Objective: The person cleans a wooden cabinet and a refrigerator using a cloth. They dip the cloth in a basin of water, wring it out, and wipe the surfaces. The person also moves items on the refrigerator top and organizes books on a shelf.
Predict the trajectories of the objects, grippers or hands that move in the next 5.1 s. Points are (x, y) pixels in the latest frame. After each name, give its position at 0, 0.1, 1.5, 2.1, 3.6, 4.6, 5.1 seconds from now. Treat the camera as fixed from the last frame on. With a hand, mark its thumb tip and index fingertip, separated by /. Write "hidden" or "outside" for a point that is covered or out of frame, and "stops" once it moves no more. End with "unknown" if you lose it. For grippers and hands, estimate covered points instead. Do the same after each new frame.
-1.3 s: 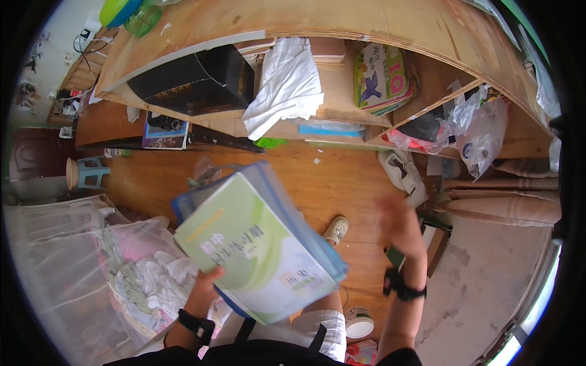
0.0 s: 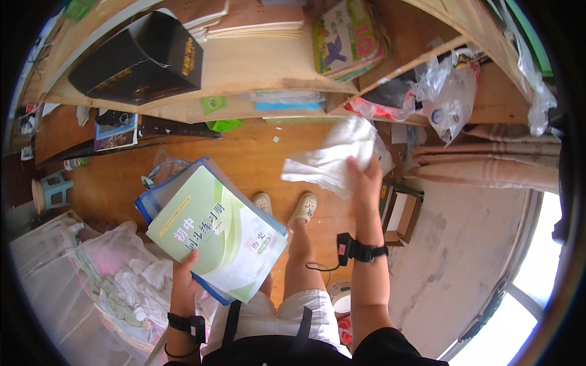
green workbook and blue mesh document bags: (213, 231) (216, 230) (221, 231) (255, 170) (268, 34) (218, 6) (192, 3)
white cloth: (335, 157) (319, 156) hidden hidden hidden hidden hidden
large black cardboard box with flap lid: (139, 62) (139, 62) (139, 62) (139, 62) (139, 62) (129, 87) (131, 81)
left hand: (196, 252)/(193, 236) (198, 251)/(195, 235) (203, 263)/(198, 241) (223, 224)/(219, 190) (234, 29)/(208, 22) (161, 112)/(100, 124) (173, 78)/(106, 107)
right hand: (349, 158)/(357, 150) (336, 154)/(344, 145) (308, 84)/(313, 77) (340, 246)/(358, 155) outside outside outside

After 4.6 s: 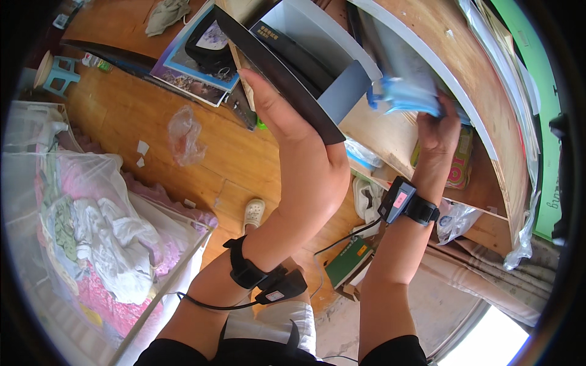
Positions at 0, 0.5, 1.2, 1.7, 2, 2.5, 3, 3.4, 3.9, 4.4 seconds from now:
green workbook and blue mesh document bags: (407, 73) (392, 48) (409, 67) (422, 84) stops
large black cardboard box with flap lid: (298, 66) (291, 56) (298, 61) (298, 61) (297, 60) (294, 58) (291, 65) (293, 65) (293, 82) (292, 85)
slim black box with colorful print: (291, 50) (291, 50) (291, 50) (291, 50) (291, 50) (291, 50) (291, 50) (310, 34) (327, 35) (332, 44)
left hand: (320, 125)/(244, 76) (351, 106)/(258, 61) (342, 97)/(332, 91) (350, 98)/(338, 95) (347, 95)/(338, 95) (346, 106)/(342, 100) (344, 109)/(342, 110) (345, 109)/(345, 112) (339, 125)/(335, 114) (339, 129)/(335, 119)
right hand: (452, 94)/(442, 78) (439, 66)/(415, 53) (415, 114)/(400, 108) (386, 170)/(380, 166) (381, 190)/(377, 185) (346, 114)/(352, 81) (374, 91)/(361, 61) (353, 64)/(359, 48) (399, 52)/(400, 46) (406, 51)/(404, 49)

